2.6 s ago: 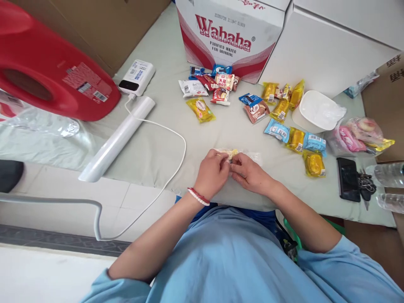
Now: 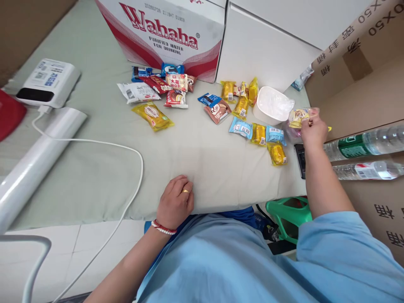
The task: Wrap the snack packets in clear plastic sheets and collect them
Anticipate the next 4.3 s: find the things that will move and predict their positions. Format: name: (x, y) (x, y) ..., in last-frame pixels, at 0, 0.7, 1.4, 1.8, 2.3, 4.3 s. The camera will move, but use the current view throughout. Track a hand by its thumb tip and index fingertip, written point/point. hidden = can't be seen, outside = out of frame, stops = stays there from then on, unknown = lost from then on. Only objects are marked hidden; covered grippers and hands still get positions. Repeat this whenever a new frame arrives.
small yellow snack packet wrapped in clear plastic: (299, 118) (301, 117) (307, 118) (307, 118) (308, 111) (301, 87)
right hand: (305, 121)/(304, 121) (300, 125)/(308, 114) (305, 128)/(303, 124) (304, 130)/(303, 123) (302, 127)/(304, 114) (297, 99)/(294, 96)

